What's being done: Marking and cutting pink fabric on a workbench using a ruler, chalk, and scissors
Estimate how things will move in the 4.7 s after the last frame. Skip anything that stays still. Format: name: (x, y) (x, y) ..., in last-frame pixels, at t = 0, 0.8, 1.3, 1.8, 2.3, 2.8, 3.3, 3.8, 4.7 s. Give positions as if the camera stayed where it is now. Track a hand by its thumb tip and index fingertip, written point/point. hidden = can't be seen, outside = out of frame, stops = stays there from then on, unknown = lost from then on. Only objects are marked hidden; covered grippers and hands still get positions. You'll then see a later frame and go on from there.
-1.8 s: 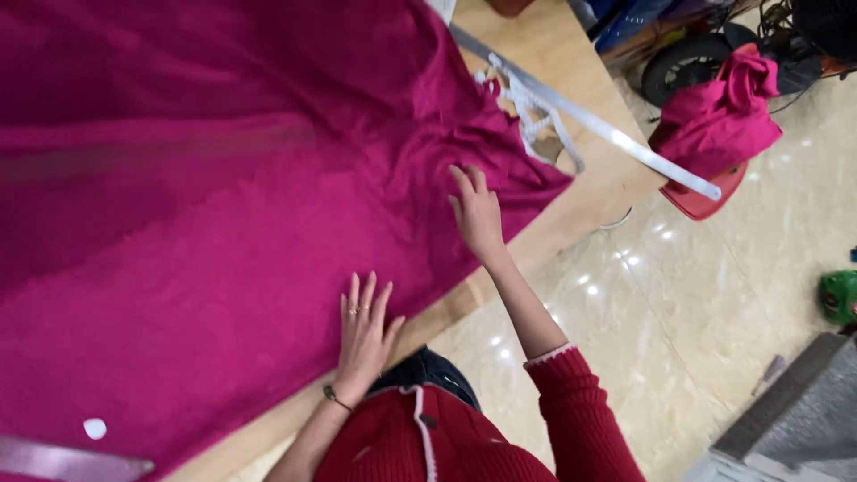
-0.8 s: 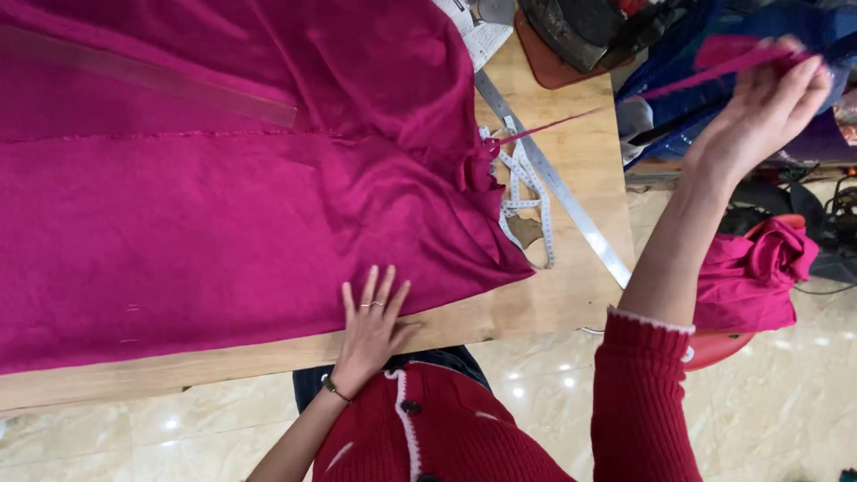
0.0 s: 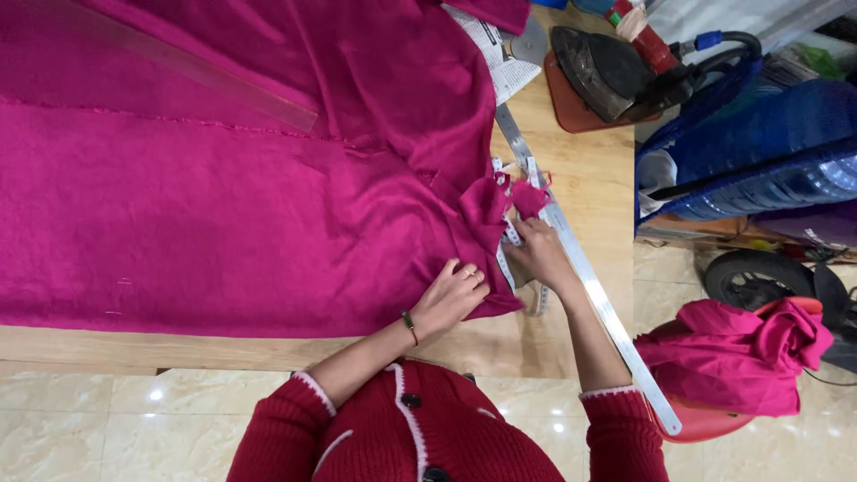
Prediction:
large pink fabric: (241, 167) (211, 169) (196, 166) (205, 160) (213, 163) (203, 173) (201, 173) (219, 181) (229, 186)
pink fabric scrap: (526, 199) (526, 199) (526, 199) (526, 199) (526, 199) (526, 199) (492, 114) (481, 96) (569, 102)
black scissors: hidden (409, 262) (403, 259) (467, 240) (555, 213) (551, 137) (555, 169) stops
white measuring tape: (518, 221) (529, 180) (523, 164) stops
left hand: (484, 300)/(487, 289) (275, 243)/(273, 236) (257, 238)/(274, 213) (248, 242)/(266, 217) (249, 243)/(268, 222) (247, 255)/(265, 236) (364, 296)/(353, 278) (407, 267)/(408, 251) (346, 238)/(335, 209)
right hand: (501, 249)/(510, 232) (503, 223)/(515, 178) (400, 259)/(414, 201) (490, 284)/(509, 251) (561, 261)/(585, 242) (530, 169)/(560, 147) (571, 93)/(562, 96) (511, 91)/(509, 77) (624, 122)/(678, 78)

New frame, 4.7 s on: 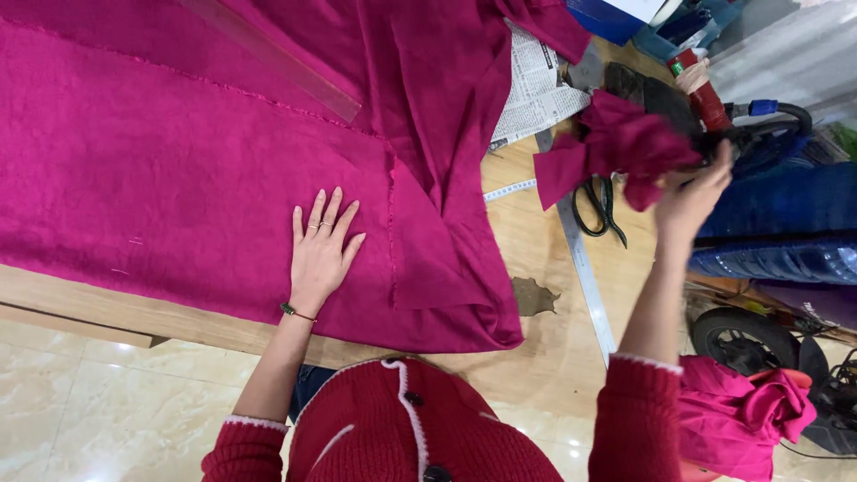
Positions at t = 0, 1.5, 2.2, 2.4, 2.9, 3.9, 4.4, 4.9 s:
large pink fabric: (254, 161) (279, 177) (266, 160) (273, 162) (284, 163) (299, 159) (301, 162) (319, 166)
left hand: (364, 235)/(359, 204) (381, 267)/(376, 231) (392, 197)/(393, 171) (392, 198)/(392, 171) (410, 204)/(402, 189) (440, 226)/(450, 208) (474, 229)/(469, 222) (486, 283)/(494, 250)
right hand: (661, 171)/(727, 140) (542, 335)/(544, 337) (538, 161)/(550, 161) (563, 175)/(571, 177) (456, 218)/(470, 197) (490, 310)/(509, 283) (493, 324)/(522, 305) (514, 338)/(530, 340)

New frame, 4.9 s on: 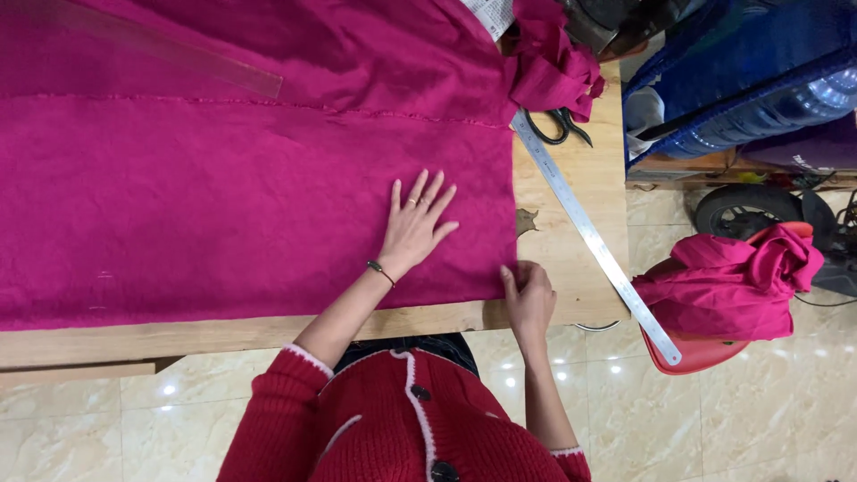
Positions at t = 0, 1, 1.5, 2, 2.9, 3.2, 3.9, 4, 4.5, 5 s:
large pink fabric: (254, 154) (208, 164) (161, 128) (170, 111) (208, 146) (210, 142) (233, 144) stops
pink fabric scrap: (552, 64) (552, 64) (552, 64) (552, 64) (552, 64) (552, 64) (552, 64) (552, 64) (557, 49) (561, 36)
newspaper piece: (491, 13) (491, 13) (491, 13) outside outside stops
left hand: (457, 222)/(455, 188) (409, 167)/(409, 177) (432, 195)/(450, 216) (459, 217)/(436, 243) (398, 168)/(380, 129) (398, 169)/(380, 128) (402, 170)/(389, 131) (403, 170)/(389, 131) (404, 170)/(390, 130) (410, 128)/(400, 89)
right hand: (501, 269)/(519, 266) (396, 267)/(405, 250) (390, 143)/(385, 117) (440, 32)/outside outside outside (424, 152)/(429, 121) (481, 131)/(492, 104) (520, 92)/(525, 87) (542, 45)/(572, 19)

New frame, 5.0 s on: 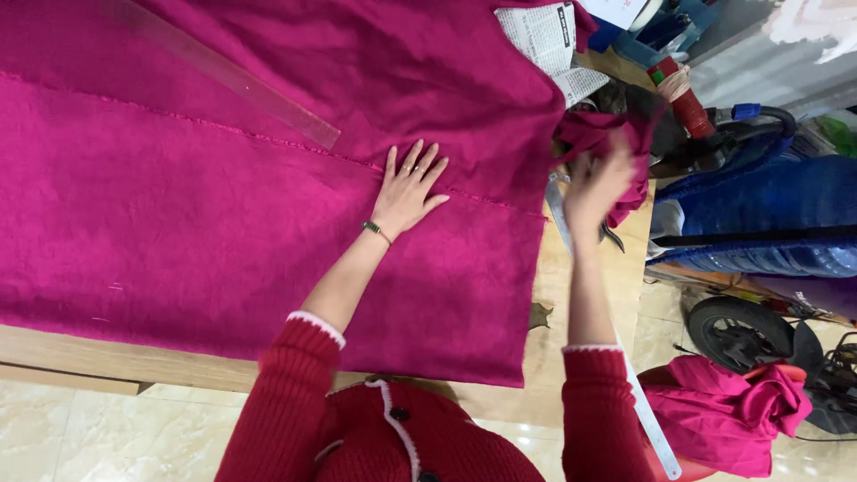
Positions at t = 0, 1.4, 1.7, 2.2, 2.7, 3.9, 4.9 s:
large pink fabric: (274, 181) (277, 183) (276, 185) (254, 175) (268, 167) (270, 161) (274, 175)
white measuring tape: hidden (592, 166) (547, 194) (586, 198) (598, 213) stops
left hand: (448, 197)/(447, 160) (382, 185)/(377, 150) (325, 181)/(319, 150) (292, 178)/(286, 146) (283, 170)/(278, 151) (267, 151)/(265, 142) (373, 315)/(380, 274)
right hand: (588, 154)/(623, 142) (585, 184)/(605, 174) (589, 211)/(597, 195) (578, 221)/(586, 225) (558, 233)/(564, 221) (544, 205)/(548, 198) (446, 314)/(454, 281)

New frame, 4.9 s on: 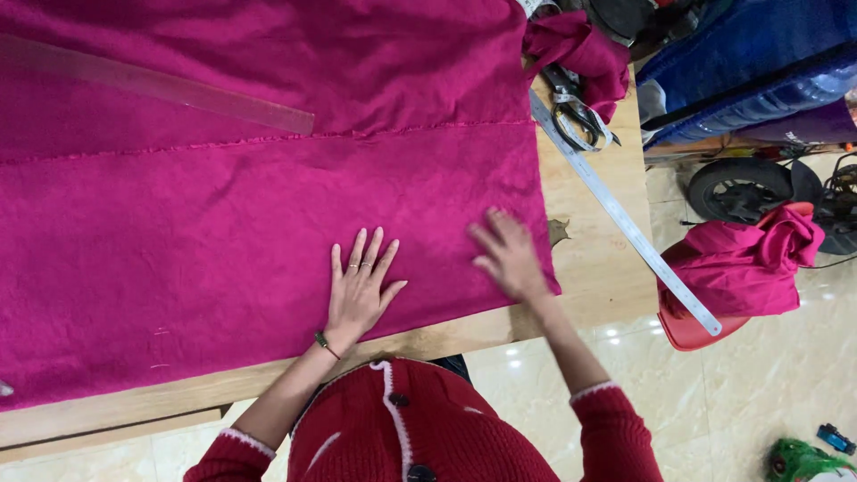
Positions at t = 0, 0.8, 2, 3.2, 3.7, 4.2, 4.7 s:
large pink fabric: (268, 181) (237, 203) (216, 182) stops
long clear plastic ruler: (154, 86) (154, 86) (57, 73) (583, 168) (608, 210) (581, 216) (581, 216)
left hand: (406, 282)/(399, 243) (380, 280)/(353, 247) outside outside outside outside outside
right hand: (471, 260)/(469, 227) (503, 202)/(512, 178) (269, 129)/(274, 105) (533, 319)/(526, 327) (552, 309)/(573, 314) (444, 247)/(475, 236) (195, 329)/(191, 293)

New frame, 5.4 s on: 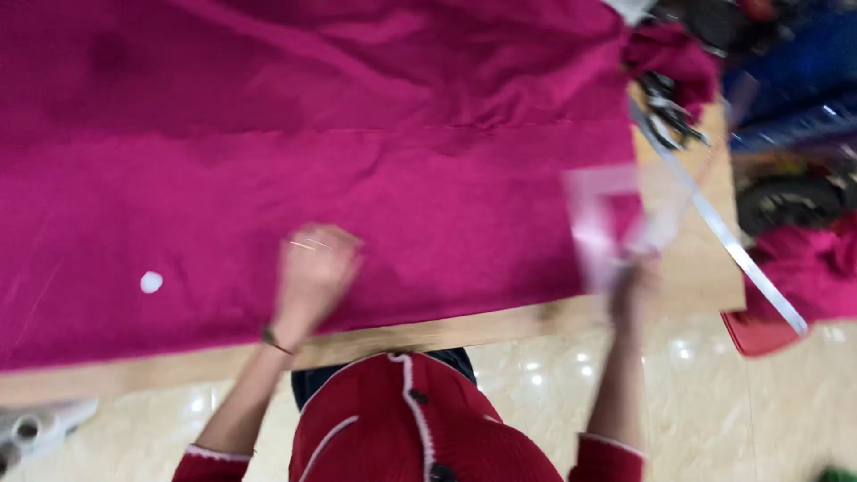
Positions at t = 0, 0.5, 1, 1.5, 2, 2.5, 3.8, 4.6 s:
large pink fabric: (321, 161) (321, 161) (321, 161) (321, 161) (321, 161) (310, 169) (290, 157) (311, 176)
translucent triangular set square: (616, 225) (678, 244) (670, 245) stops
white tailor's chalk: (151, 283) (159, 287) (439, 272) (503, 284) hidden hidden (656, 255) (656, 255)
left hand: (358, 254)/(350, 241) (168, 283)/(139, 287) (443, 278)/(439, 267) (501, 288)/(492, 270) (247, 244)/(226, 232) (170, 210)/(162, 185) unknown
right hand: (631, 272)/(628, 254) (684, 272)/(686, 285) (528, 274)/(526, 254) (503, 280)/(505, 271) (681, 260)/(686, 255) (523, 218)/(536, 206) (343, 221)/(360, 196) (486, 115)/(499, 95)

